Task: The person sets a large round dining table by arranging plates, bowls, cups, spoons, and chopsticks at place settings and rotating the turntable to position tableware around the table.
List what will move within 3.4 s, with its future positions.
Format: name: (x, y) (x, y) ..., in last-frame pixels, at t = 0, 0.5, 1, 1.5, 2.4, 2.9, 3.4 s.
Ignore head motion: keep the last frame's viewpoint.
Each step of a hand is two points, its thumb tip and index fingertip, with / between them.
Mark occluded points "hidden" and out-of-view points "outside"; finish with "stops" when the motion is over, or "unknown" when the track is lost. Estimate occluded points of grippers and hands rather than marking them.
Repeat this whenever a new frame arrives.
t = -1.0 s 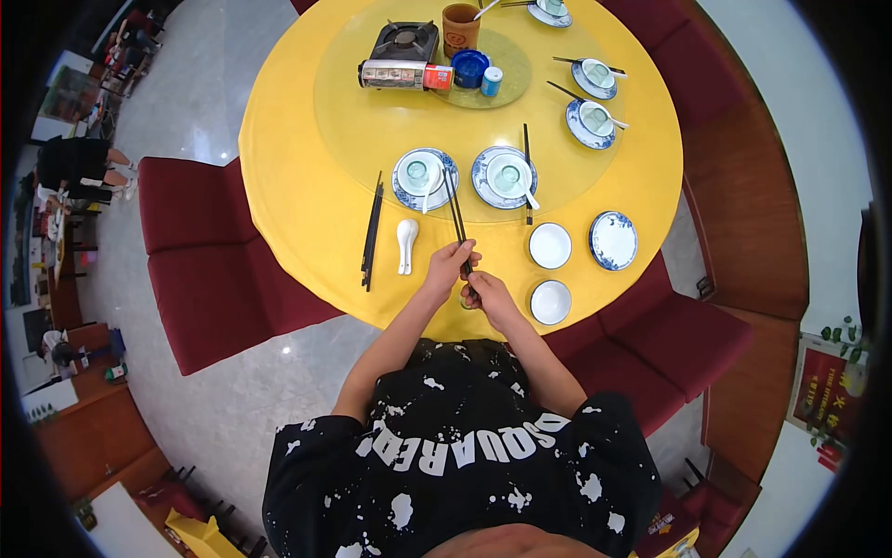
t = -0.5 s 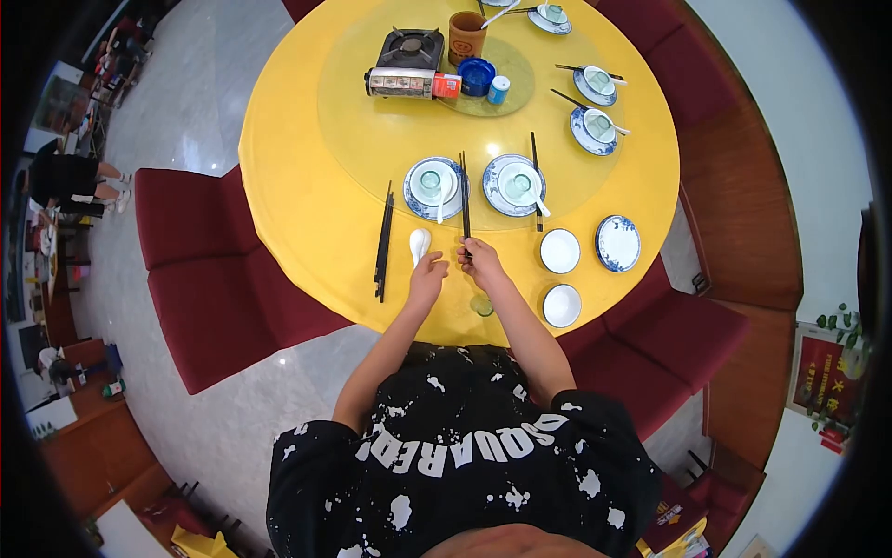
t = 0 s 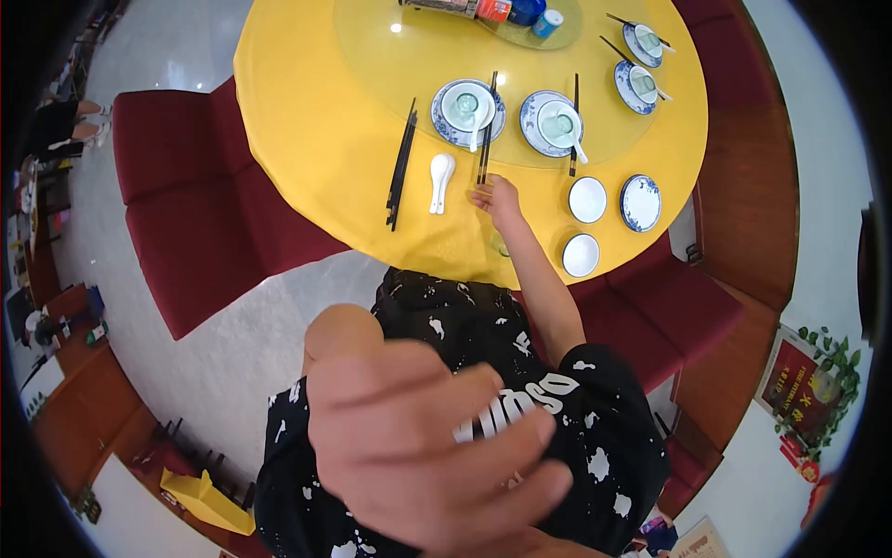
round glass turntable: (495, 49) (495, 49) (495, 49) (499, 30) (515, 33) stops
left hand: (515, 433)/(542, 452) (349, 491)/(358, 466) (431, 245)/(451, 230) (399, 143)/(395, 109) (429, 155)/(427, 118) (437, 162)/(438, 125) (452, 173)/(450, 134)
right hand: (490, 178)/(485, 180) (454, 230)/(452, 224) (424, 208)/(443, 209) (459, 227)/(466, 225) (532, 198)/(509, 198) (546, 171)/(528, 174) (555, 218)/(537, 213)

